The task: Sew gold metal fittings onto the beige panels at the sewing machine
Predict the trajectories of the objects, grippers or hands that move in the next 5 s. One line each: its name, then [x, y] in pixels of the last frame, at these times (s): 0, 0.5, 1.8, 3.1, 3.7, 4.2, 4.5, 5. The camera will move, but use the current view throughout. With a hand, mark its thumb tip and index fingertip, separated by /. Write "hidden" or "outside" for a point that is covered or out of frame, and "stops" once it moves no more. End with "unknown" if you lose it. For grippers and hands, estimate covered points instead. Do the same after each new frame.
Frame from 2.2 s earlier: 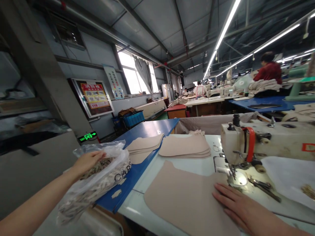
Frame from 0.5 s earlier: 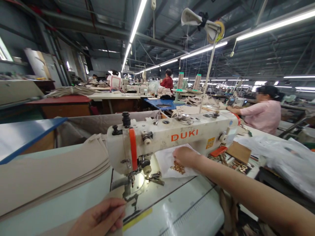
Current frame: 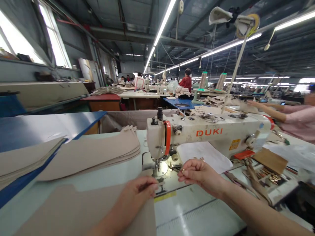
small beige fabric tab: [158, 184] [157, 180] [150, 185] [153, 184] [154, 184] [154, 185] [152, 189] [149, 185]
gold metal ring fitting: [181, 171] [161, 179] [152, 186] [155, 184] [155, 184] [155, 185] [154, 188] [146, 187]
left hand: [158, 186]/[159, 190] [155, 184]/[157, 187] [153, 189]/[151, 189] [151, 188]/[152, 185] [154, 185]/[152, 187] [149, 191]/[154, 184] [145, 193]/[150, 181] [143, 196]/[147, 180]
right hand: [184, 173]/[183, 173] [162, 180]/[163, 181] [152, 184]/[153, 184] [158, 187]/[158, 188] [156, 186]/[157, 181] [159, 187]/[156, 193] [159, 190]/[156, 197] [155, 188]/[154, 191]

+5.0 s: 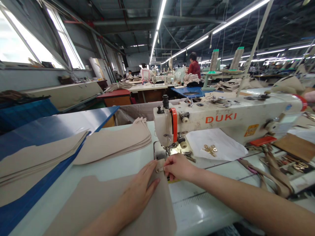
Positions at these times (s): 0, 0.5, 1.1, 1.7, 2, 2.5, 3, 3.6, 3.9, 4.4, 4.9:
beige fabric panel: [112, 203] [112, 203] [112, 203] [112, 203] [112, 203] [112, 203] [114, 200] [116, 196] stops
left hand: [155, 178]/[158, 164] [160, 170]/[164, 174] [160, 169]/[163, 172] [159, 170]/[163, 174] [159, 170]/[163, 173] [160, 169]/[163, 172] [160, 169]/[163, 172] [161, 167]/[164, 172] stops
right hand: [166, 172]/[165, 174] [165, 170]/[165, 172] [164, 170]/[166, 172] [169, 166]/[167, 169] [171, 171]/[168, 174] [170, 171]/[168, 174] [173, 189]/[173, 188] [167, 190]/[169, 190] [167, 190]/[170, 190] [167, 187]/[168, 187] [167, 181]/[164, 178]

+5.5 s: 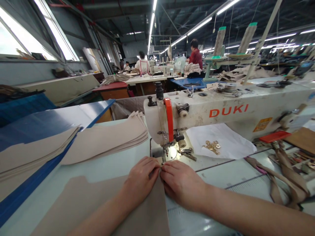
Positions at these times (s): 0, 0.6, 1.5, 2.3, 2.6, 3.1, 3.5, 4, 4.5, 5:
beige fabric panel: [104, 203] [105, 201] [105, 201] [103, 206] [101, 208] [102, 206] [117, 188] [119, 177] [121, 177] [122, 181]
small beige fabric tab: [160, 167] [160, 167] [160, 166] [159, 166] [159, 166] [159, 166] [166, 158] [166, 151] hidden hidden
left hand: [159, 167]/[161, 172] [158, 167]/[160, 172] [158, 166]/[161, 171] [156, 168]/[161, 171] [154, 172]/[162, 171] [155, 172]/[162, 172] [164, 162]/[169, 162] [165, 154]/[169, 155] [166, 153]/[168, 154] [165, 156]/[169, 155]
right hand: [163, 183]/[161, 181] [162, 187]/[161, 186] [162, 185]/[161, 185] [163, 183]/[161, 180] [162, 182]/[162, 180] [162, 184]/[163, 182] [169, 174]/[170, 172] [171, 166]/[169, 164] [171, 164]/[169, 162] [170, 168]/[170, 165]

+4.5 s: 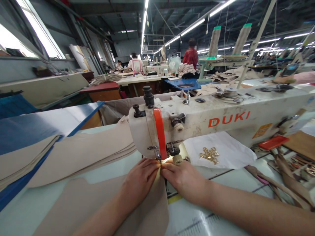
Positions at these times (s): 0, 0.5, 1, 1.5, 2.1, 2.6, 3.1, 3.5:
beige fabric panel: [104, 203] [106, 209] [104, 212] [101, 207] [104, 207] [102, 211] outside outside
left hand: [160, 168]/[163, 167] [159, 171]/[163, 169] [156, 178]/[161, 168] [157, 176]/[162, 167] [157, 175]/[161, 166] [157, 174]/[161, 165] [144, 207]/[153, 192] [148, 192]/[154, 193]
right hand: [166, 179]/[164, 177] [165, 183]/[164, 180] [163, 194]/[165, 191] [163, 191]/[165, 188] [164, 190]/[164, 187] [163, 189]/[163, 187] [155, 234]/[153, 229] outside/[151, 233]

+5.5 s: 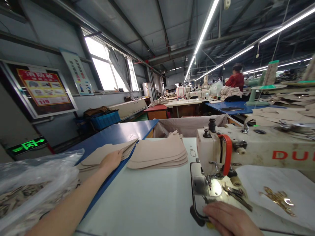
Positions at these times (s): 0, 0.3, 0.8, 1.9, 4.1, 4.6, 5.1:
beige fabric panel: [107, 152] [105, 155] [155, 225] [148, 203] stops
gold metal ring fitting: hidden hidden hidden hidden hidden [267, 188] [204, 199]
left hand: [123, 150]/[121, 156] [113, 170]/[121, 157] outside [34, 207]/[31, 213] unknown
right hand: [213, 218]/[203, 214] [215, 223]/[204, 220] outside/[197, 234] outside/[197, 226] [285, 188]/[276, 187] [274, 191]/[267, 189] [204, 198]/[204, 195]

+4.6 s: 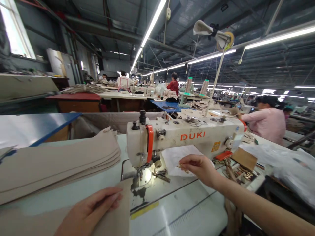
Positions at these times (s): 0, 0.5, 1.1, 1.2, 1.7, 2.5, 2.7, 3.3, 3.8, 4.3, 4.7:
small beige fabric tab: hidden [123, 206] [123, 201] [123, 200] [124, 201] [121, 204] [117, 209] [119, 211] [123, 204] stops
gold metal ring fitting: [178, 165] [127, 201] [129, 197] [130, 197] [129, 197] [125, 201] [122, 206] [122, 207] [125, 202] [120, 203] [121, 203]
left hand: [117, 196]/[120, 195] [121, 208]/[119, 211] [120, 201]/[120, 205] [120, 201]/[120, 204] [123, 201]/[120, 205] [126, 203]/[125, 201] [125, 205]/[123, 208] [119, 212]/[117, 216] [124, 207]/[115, 210] [120, 206]/[112, 210] [122, 207]/[113, 210]
right hand: [181, 166]/[178, 166] [127, 200]/[128, 197] [130, 197]/[127, 194] [130, 197]/[126, 193] [128, 194]/[125, 192] [123, 200]/[128, 200] [122, 205]/[126, 205] [125, 211]/[125, 219] [129, 204]/[128, 210] [128, 206]/[127, 207] [129, 204]/[129, 213]

